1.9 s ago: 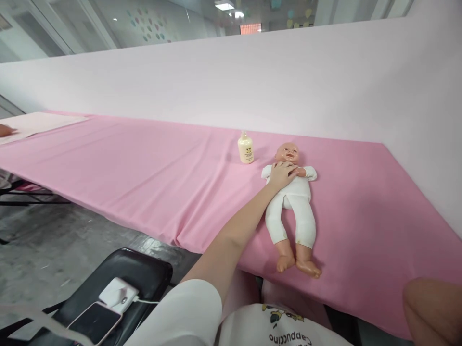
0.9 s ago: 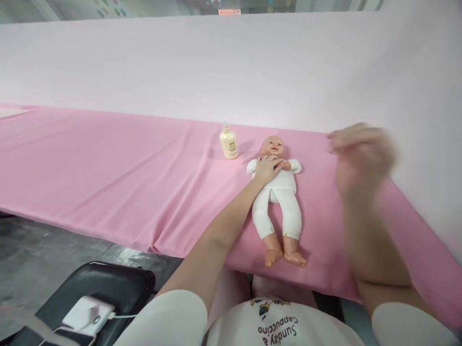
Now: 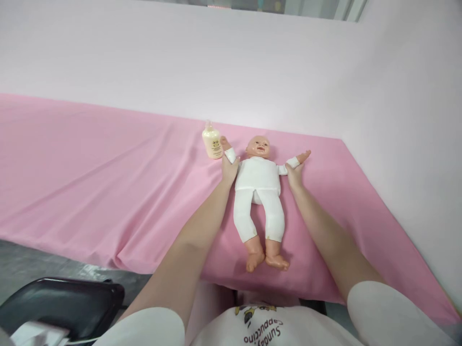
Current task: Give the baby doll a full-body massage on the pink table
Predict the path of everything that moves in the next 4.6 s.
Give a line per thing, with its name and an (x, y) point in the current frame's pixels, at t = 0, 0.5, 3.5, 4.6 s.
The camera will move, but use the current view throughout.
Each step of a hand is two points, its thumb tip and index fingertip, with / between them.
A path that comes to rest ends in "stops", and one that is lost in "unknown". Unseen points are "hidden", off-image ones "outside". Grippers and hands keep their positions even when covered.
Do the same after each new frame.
left hand: (238, 158)/(232, 154) (230, 156)/(224, 150) (228, 154)/(228, 146) (238, 156)/(233, 148)
right hand: (285, 163)/(301, 154) (290, 163)/(305, 152) (286, 165)/(297, 152) (286, 160)/(292, 149)

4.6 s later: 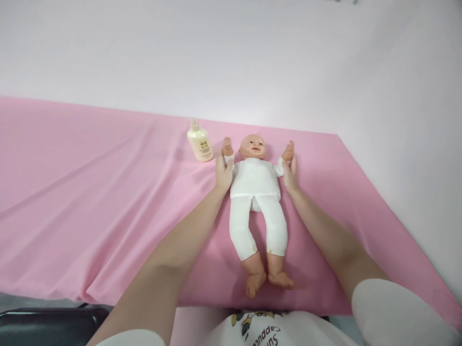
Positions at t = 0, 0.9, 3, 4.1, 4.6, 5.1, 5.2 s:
left hand: (231, 156)/(225, 148) (205, 153)/(194, 147) (226, 156)/(220, 147) (231, 158)/(224, 147) (233, 159)/(226, 147) (217, 152)/(212, 142) (221, 153)/(216, 143)
right hand: (283, 159)/(289, 147) (299, 159)/(312, 154) (291, 161)/(300, 150) (286, 161)/(293, 148) (280, 162)/(284, 148) (290, 160)/(300, 147) (287, 160)/(296, 147)

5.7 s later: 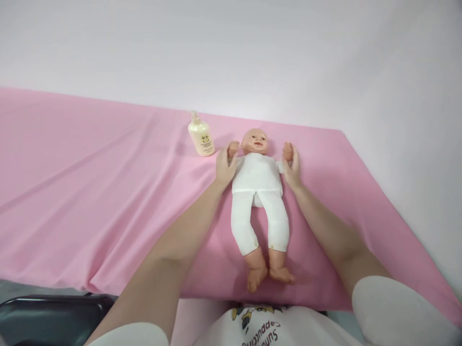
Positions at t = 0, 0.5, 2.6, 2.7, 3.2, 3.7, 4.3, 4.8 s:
left hand: (237, 154)/(233, 144) (227, 149)/(223, 141) (223, 147)/(218, 135) (245, 159)/(246, 148) unknown
right hand: (282, 158)/(287, 144) (286, 159)/(293, 143) (293, 156)/(306, 142) (275, 163)/(277, 148) (297, 156)/(309, 145) (282, 159)/(289, 144) (295, 156)/(303, 145) (277, 161)/(280, 146)

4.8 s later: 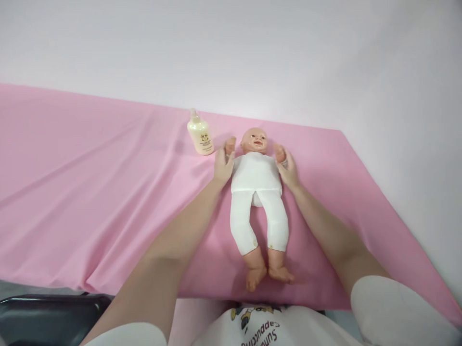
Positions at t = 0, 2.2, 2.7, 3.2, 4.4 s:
left hand: (235, 151)/(230, 142) (246, 159)/(243, 146) unknown
right hand: (276, 161)/(279, 146) (270, 163)/(271, 150) (299, 156)/(307, 148) (273, 165)/(270, 150) (280, 159)/(281, 148)

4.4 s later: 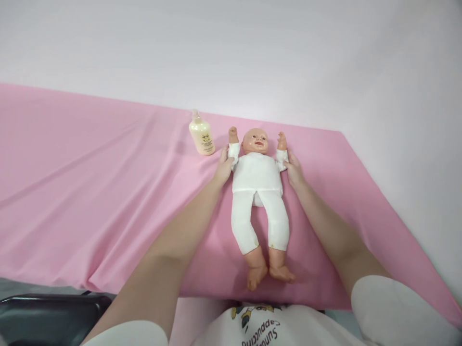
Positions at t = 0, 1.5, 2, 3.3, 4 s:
left hand: (233, 160)/(234, 148) (235, 157)/(233, 150) (237, 167)/(242, 161) (236, 155)/(230, 147) (236, 165)/(236, 166)
right hand: (281, 160)/(281, 149) (281, 161)/(281, 155) (279, 169)/(277, 165) (281, 160)/(281, 151) (281, 167)/(286, 169)

